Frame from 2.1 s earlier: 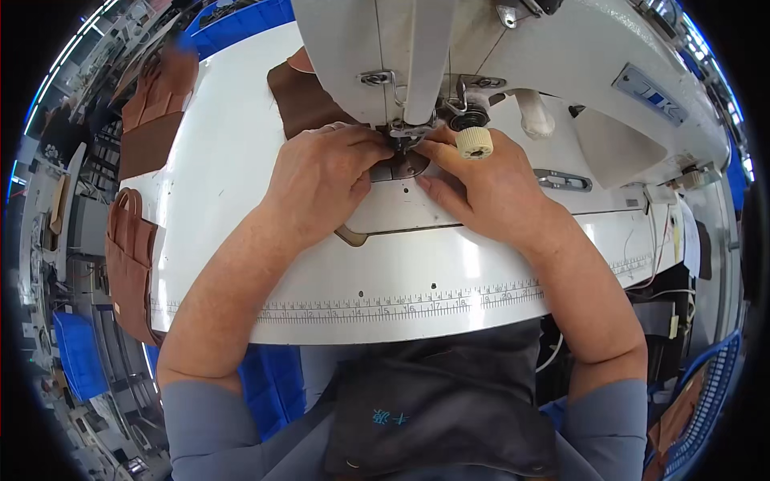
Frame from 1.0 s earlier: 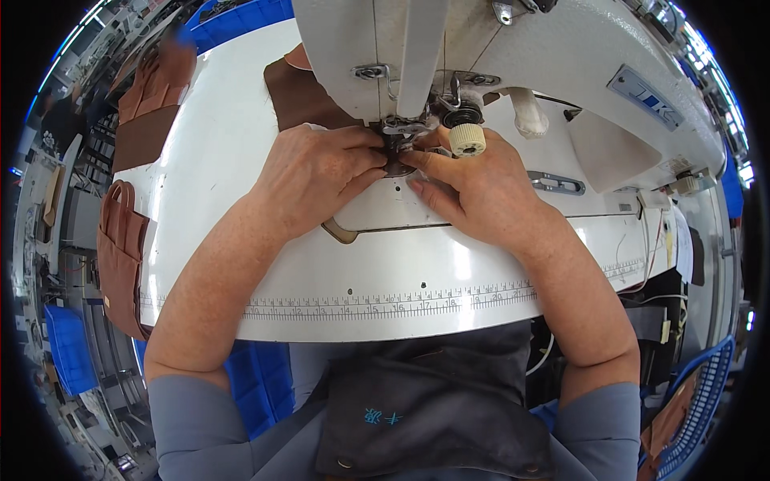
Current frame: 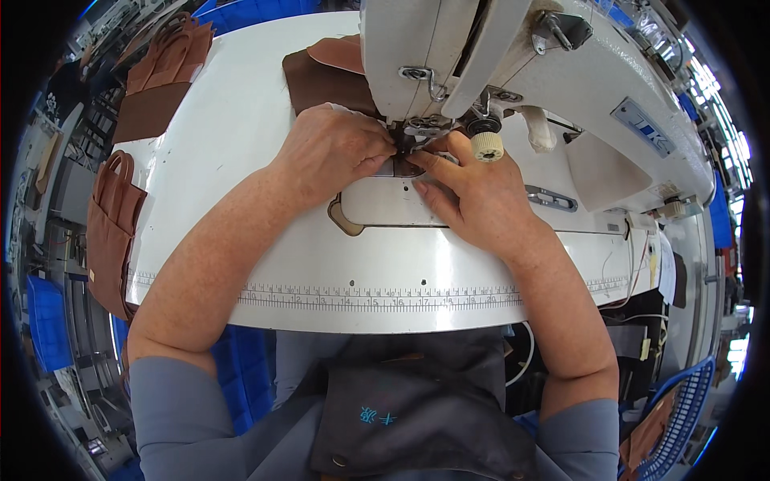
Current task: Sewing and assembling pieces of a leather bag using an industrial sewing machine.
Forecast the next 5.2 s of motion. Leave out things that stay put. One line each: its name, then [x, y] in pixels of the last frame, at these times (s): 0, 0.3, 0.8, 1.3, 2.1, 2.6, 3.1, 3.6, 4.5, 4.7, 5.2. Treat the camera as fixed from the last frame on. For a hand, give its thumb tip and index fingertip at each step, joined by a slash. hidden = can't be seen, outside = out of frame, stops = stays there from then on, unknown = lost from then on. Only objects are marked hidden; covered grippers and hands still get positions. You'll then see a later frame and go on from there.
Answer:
brown leather bag assembly with white lining: [337, 84] [334, 84] [330, 85] [325, 84] [332, 125] [321, 82] [187, 143] [368, 299] [319, 327] [311, 325] [337, 313]
left hand: [382, 155]/[384, 151] [381, 155]/[386, 150] [378, 155]/[386, 152] [378, 154]/[383, 151] [362, 96]/[379, 93] [327, 61]/[337, 58] [146, 130]/[139, 130] [356, 192]/[341, 209] [241, 315]/[188, 267] [260, 312]/[234, 275] [256, 205]/[260, 205]
right hand: [425, 188]/[419, 160] [426, 181]/[421, 152] [487, 110]/[462, 130] [482, 117]/[457, 150] [472, 121]/[454, 159] [466, 131]/[445, 156] [420, 172]/[425, 183] [373, 332]/[346, 312] [409, 310]/[348, 318] [397, 329]/[343, 318] [412, 341]/[376, 302]

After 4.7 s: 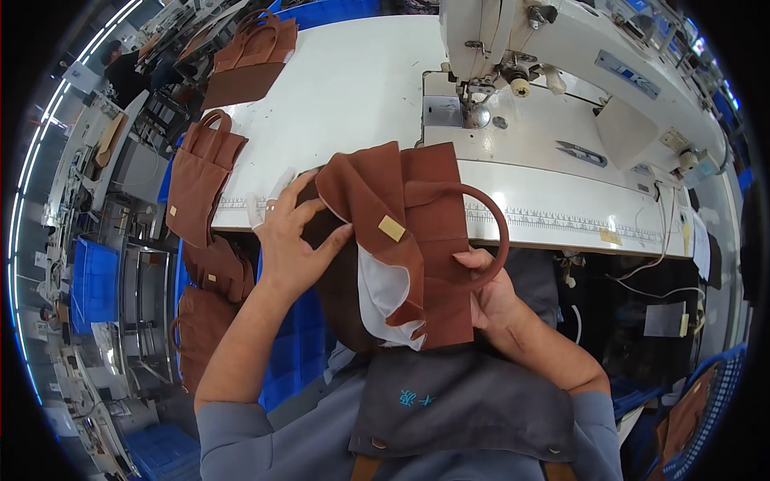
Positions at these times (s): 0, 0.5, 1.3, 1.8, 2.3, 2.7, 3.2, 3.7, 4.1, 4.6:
brown leather bag assembly with white lining: [391, 243] [416, 229] [430, 229] [435, 251] [461, 251] [452, 256] [451, 257] [444, 264] [439, 269] [439, 270]
left hand: [348, 230]/[327, 201] [361, 136]/[359, 143] [426, 292]/[453, 273] [415, 172]/[418, 147] [468, 198]/[452, 183] [457, 206]/[440, 195] [454, 208]/[451, 186] [438, 226]/[421, 219] [440, 225]/[426, 223] [447, 221]/[438, 204]
right hand: [465, 246]/[419, 240] [476, 258]/[446, 232] [499, 255]/[473, 227] [502, 281]/[484, 238] [539, 177]/[524, 148] [484, 202]/[494, 192] [479, 212]/[481, 205] [472, 226]/[481, 224] [473, 232]/[485, 233] [472, 230]/[488, 233]

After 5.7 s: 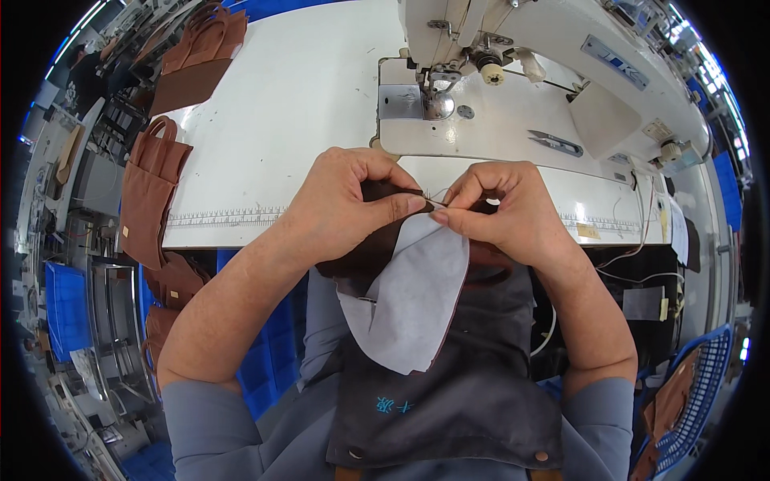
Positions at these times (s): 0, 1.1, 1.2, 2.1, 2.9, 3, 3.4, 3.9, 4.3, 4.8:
brown leather bag assembly with white lining: [409, 271] [415, 221] [418, 216] [432, 216] [433, 213] [433, 211] [433, 209] stops
left hand: [418, 206]/[410, 198] [422, 130]/[419, 124] [427, 136]/[424, 129] [431, 175]/[439, 137] [424, 169]/[446, 128] stops
right hand: [439, 215]/[462, 220] [450, 135]/[468, 132] [451, 135]/[468, 132] [457, 124]/[466, 122] [460, 123]/[467, 121] [459, 122]/[466, 121] [461, 122]/[467, 121] [462, 118]/[472, 114] [488, 77]/[476, 88] [490, 73]/[478, 83]

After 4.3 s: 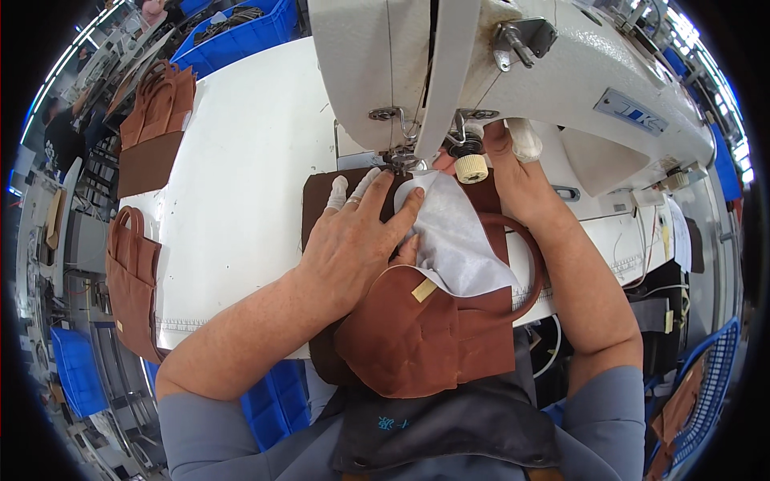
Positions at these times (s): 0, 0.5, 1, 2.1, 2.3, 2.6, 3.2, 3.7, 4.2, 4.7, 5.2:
brown leather bag assembly with white lining: [416, 283] [415, 286] [411, 275] [410, 272] [406, 271] [338, 250] [305, 205] [307, 203] [299, 206] [299, 203] [303, 199]
left hand: [398, 239]/[416, 192] [399, 241]/[417, 195] [396, 232]/[412, 186] [395, 228]/[413, 183] [389, 225]/[411, 183] [343, 204]/[383, 187] [373, 243]/[390, 191] [370, 225]/[386, 186] [370, 227]/[386, 185] [377, 214]/[384, 178] [375, 210]/[386, 178]
right hand: [465, 133]/[451, 142] [467, 126]/[454, 135] [444, 182]/[439, 164] [441, 181]/[438, 161] [443, 179]/[446, 162] [431, 215]/[431, 197] [424, 198]/[420, 185] [425, 198]/[421, 186] [424, 196]/[420, 185] [423, 194]/[414, 174] [427, 196]/[422, 178]

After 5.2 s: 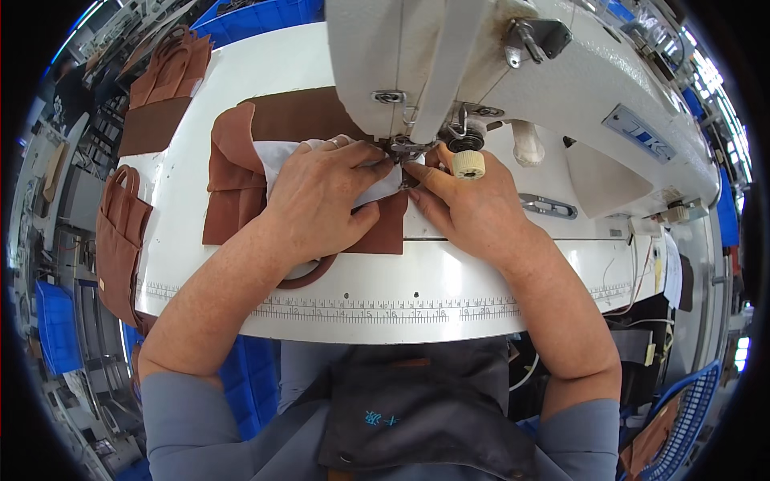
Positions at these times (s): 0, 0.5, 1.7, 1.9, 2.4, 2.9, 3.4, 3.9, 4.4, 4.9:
left hand: [369, 199]/[384, 168] [361, 182]/[382, 172] [363, 187]/[377, 168] [360, 186]/[366, 169] [368, 193]/[381, 187] [364, 206]/[381, 191] [366, 201]/[382, 191] [371, 197]/[381, 187] [360, 201]/[382, 183] [362, 195]/[385, 175]
right hand: [423, 192]/[421, 174] [397, 240]/[407, 213] [403, 210]/[419, 195] [404, 207]/[415, 190] [406, 203]/[415, 193] [421, 208]/[428, 203] [428, 211]/[433, 207] [409, 203]/[406, 187] [419, 190]/[403, 183] [409, 189]/[407, 176]

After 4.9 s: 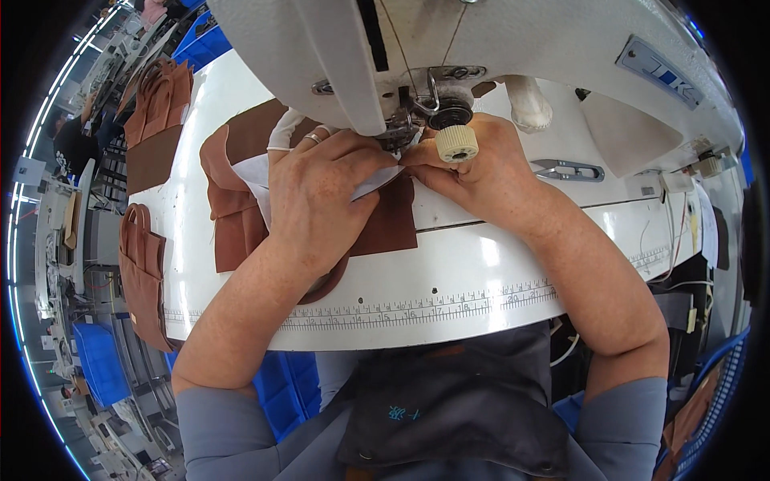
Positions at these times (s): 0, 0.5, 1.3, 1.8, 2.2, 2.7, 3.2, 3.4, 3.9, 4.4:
brown leather bag assembly with white lining: [301, 190] [300, 187] [299, 186] [297, 183] [297, 181] [296, 179] [295, 171] [295, 168] [295, 164] [293, 160]
left hand: [365, 189]/[385, 164] [373, 214]/[386, 182] [379, 204]/[385, 181] [378, 200]/[383, 182] [371, 214]/[389, 179] [376, 214]/[388, 175] [376, 203]/[389, 165] [374, 197]/[387, 160] [373, 186]/[384, 153] [372, 185]/[382, 152]
right hand: [415, 174]/[409, 160] [434, 190]/[431, 185] [430, 184]/[416, 168] [431, 190]/[417, 182] [438, 193]/[422, 182] [440, 189]/[421, 178] [435, 181]/[421, 171] [435, 177]/[419, 166] [434, 173]/[429, 161] [432, 174]/[431, 161]

